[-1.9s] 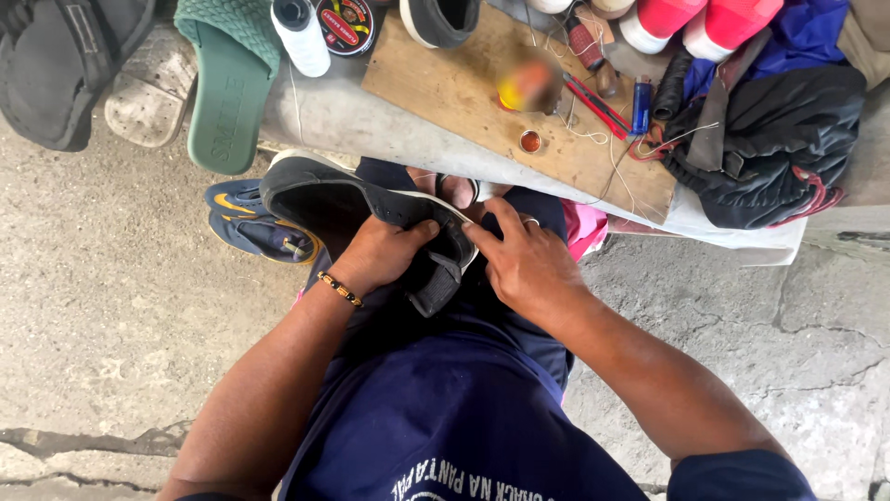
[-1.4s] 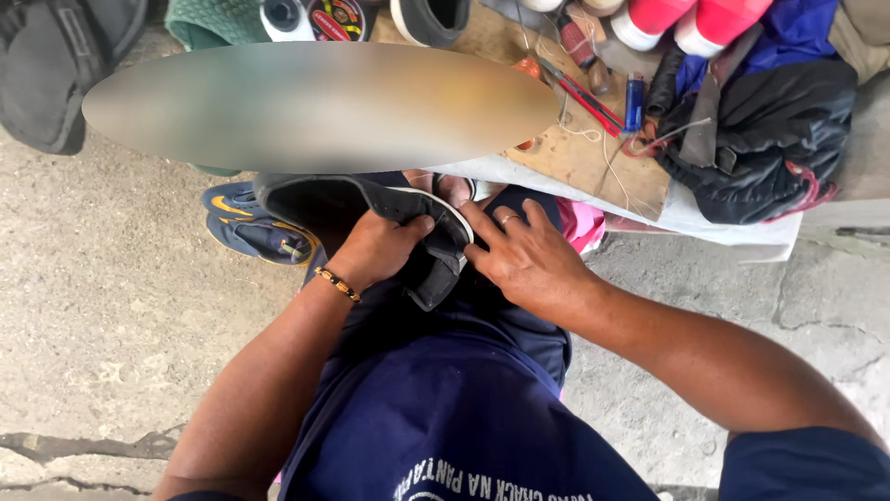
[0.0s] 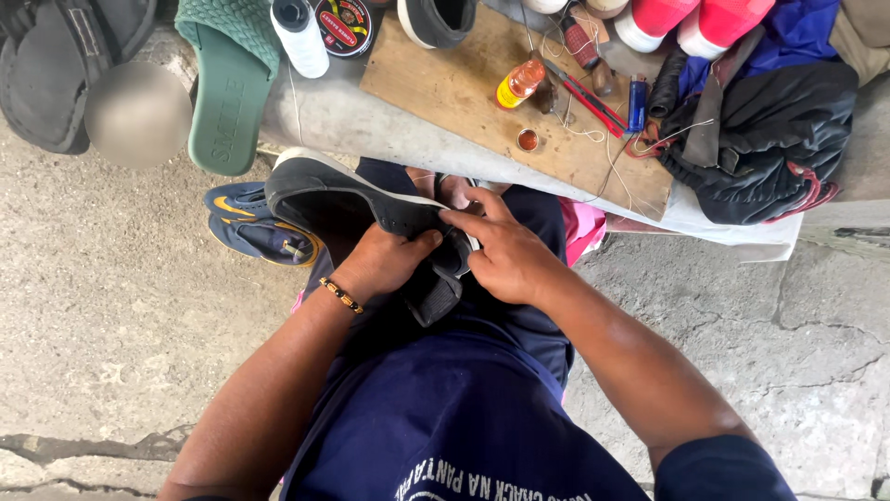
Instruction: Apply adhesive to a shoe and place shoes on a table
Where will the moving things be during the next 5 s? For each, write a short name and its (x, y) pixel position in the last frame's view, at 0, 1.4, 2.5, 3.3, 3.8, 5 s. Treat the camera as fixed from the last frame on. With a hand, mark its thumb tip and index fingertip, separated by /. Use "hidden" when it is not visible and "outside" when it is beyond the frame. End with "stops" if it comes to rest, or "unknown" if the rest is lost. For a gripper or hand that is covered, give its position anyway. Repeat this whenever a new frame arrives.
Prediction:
dark sneaker with white sole: (369, 217) (382, 229) (488, 245) (530, 200) (475, 175) outside
left hand: (440, 231)/(437, 229) (461, 234)/(456, 194) (516, 229)/(531, 228) (469, 143)/(552, 206) (417, 144)/(494, 160) outside
right hand: (480, 258)/(443, 215) (486, 288)/(538, 218) (590, 254)/(627, 198) (554, 237)/(612, 171) (514, 250)/(544, 194) (521, 252)/(528, 216)

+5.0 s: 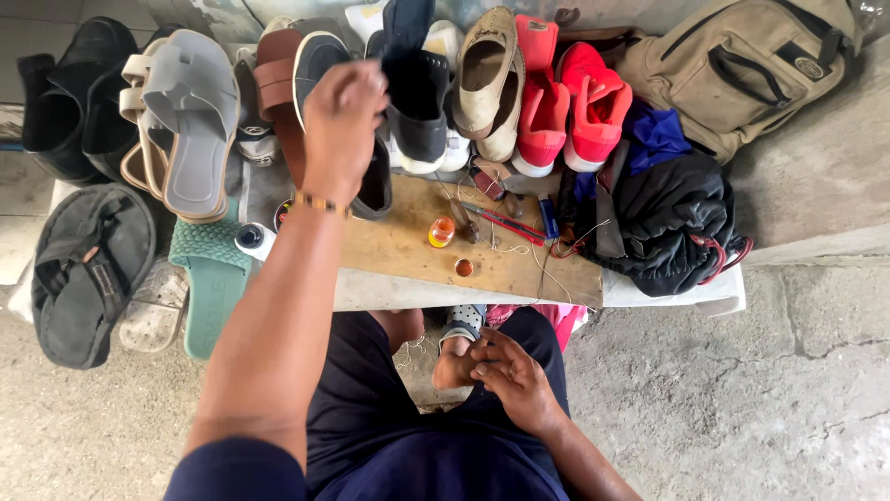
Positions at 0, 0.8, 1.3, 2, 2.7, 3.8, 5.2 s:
dark sneaker with white sole: (341, 122) (341, 122) (341, 122) (342, 121) (407, 241) (406, 374) (417, 333)
left hand: (375, 78)/(382, 67) (410, 192)/(440, 166) (394, 228)/(397, 243) (378, 221)/(362, 203) (436, 414)/(399, 392) (405, 341)/(347, 265) (376, 345)/(358, 315)
right hand: (479, 368)/(481, 331) (465, 380)/(463, 344) (475, 380)/(469, 344) (474, 386)/(470, 348) (484, 343)/(477, 273) (451, 437)/(443, 339) (490, 337)/(505, 284)

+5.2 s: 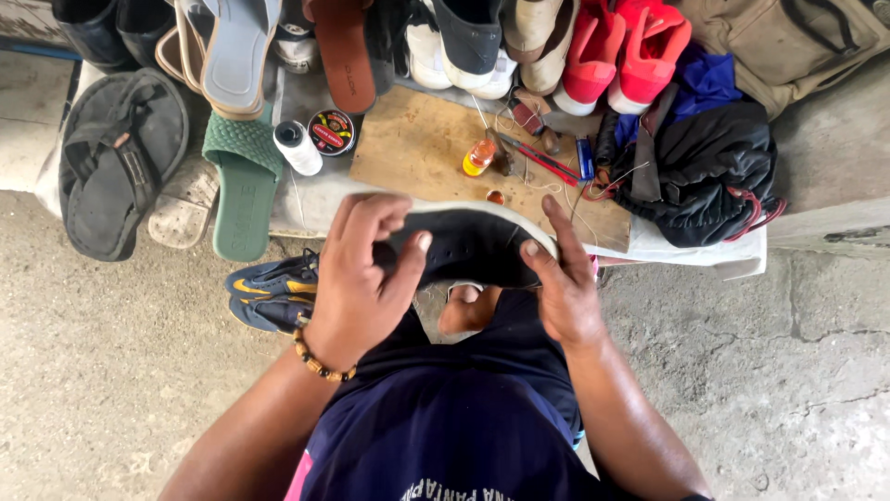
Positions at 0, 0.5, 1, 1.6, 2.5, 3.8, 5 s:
dark sneaker with white sole: (452, 244) (418, 278) (414, 251) (404, 200) stops
left hand: (422, 235)/(409, 200) (416, 269)/(405, 296) (435, 237)/(422, 231) (428, 204)/(405, 174) (428, 193)/(420, 169) (439, 181)/(425, 162) (427, 191)/(425, 165)
right hand: (521, 259)/(539, 210) (494, 301)/(517, 245) (462, 300)/(478, 253) (443, 227)/(461, 184) (493, 220)/(497, 199) (518, 212)/(509, 186) (454, 223)/(441, 193)

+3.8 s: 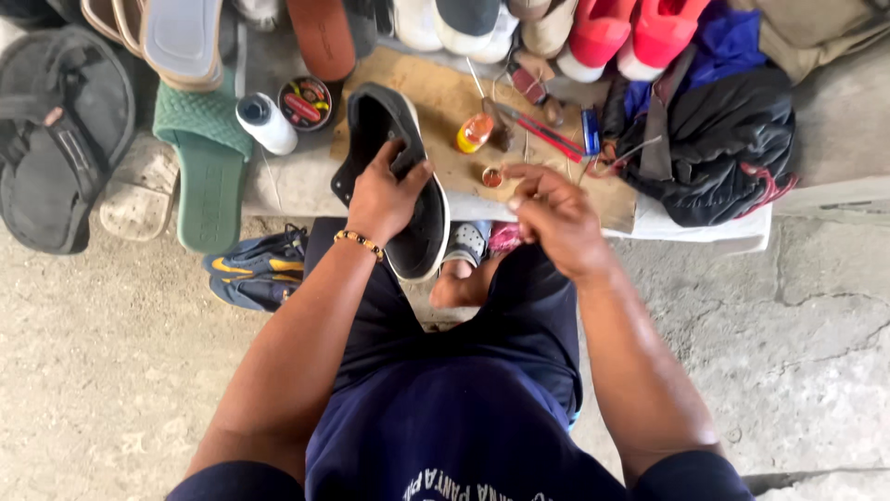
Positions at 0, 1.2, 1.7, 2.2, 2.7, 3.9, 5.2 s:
right hand: (514, 201)/(504, 171) (443, 211)/(428, 177) (465, 198)/(456, 175) (460, 200)/(444, 160) (445, 204)/(427, 175) (456, 215)/(433, 180) (476, 244)/(447, 211)

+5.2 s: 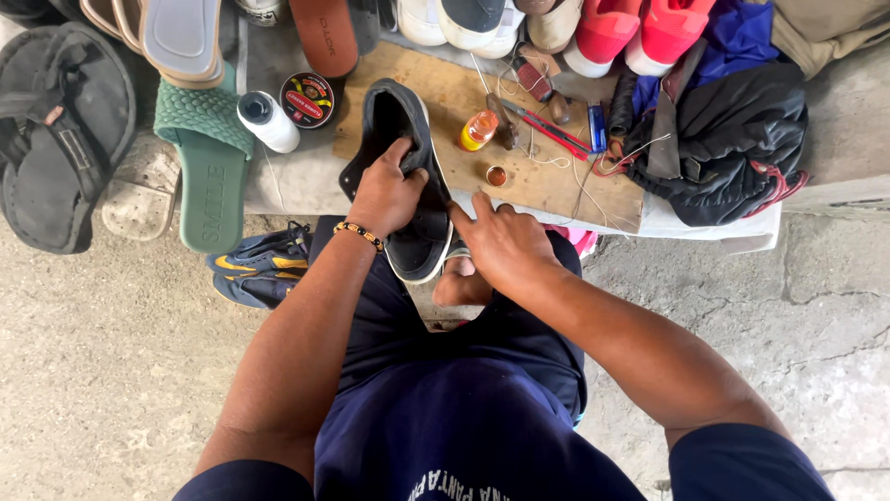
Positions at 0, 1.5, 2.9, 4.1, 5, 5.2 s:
right hand: (482, 239)/(453, 206) (469, 260)/(458, 225) (490, 188)/(506, 191) (465, 233)/(448, 197) (462, 251)/(455, 217) (457, 227)/(442, 187)

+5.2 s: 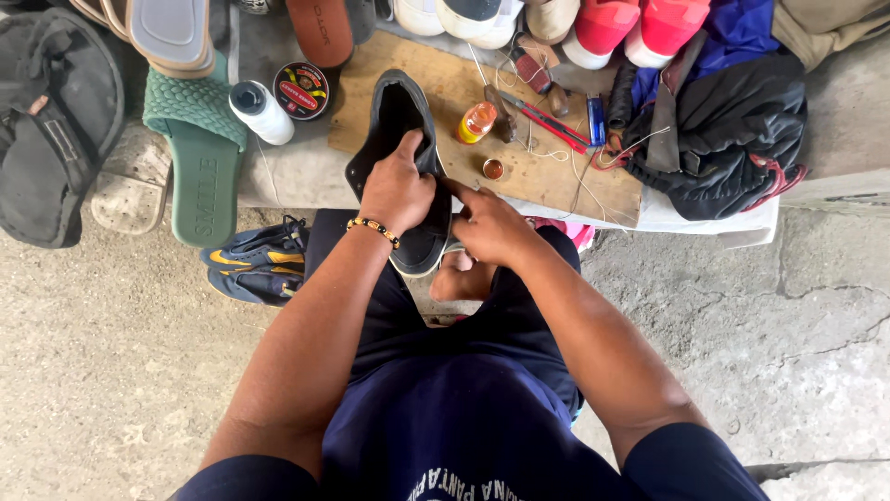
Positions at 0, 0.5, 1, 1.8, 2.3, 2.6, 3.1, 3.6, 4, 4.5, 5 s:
right hand: (457, 220)/(442, 180) (466, 251)/(459, 215) (461, 241)/(451, 200) (456, 217)/(446, 177) (467, 213)/(448, 171) (471, 246)/(455, 212) (473, 254)/(453, 221) (495, 194)/(497, 171) (483, 180)/(494, 172) (497, 208)/(500, 184) (530, 195)/(519, 155)

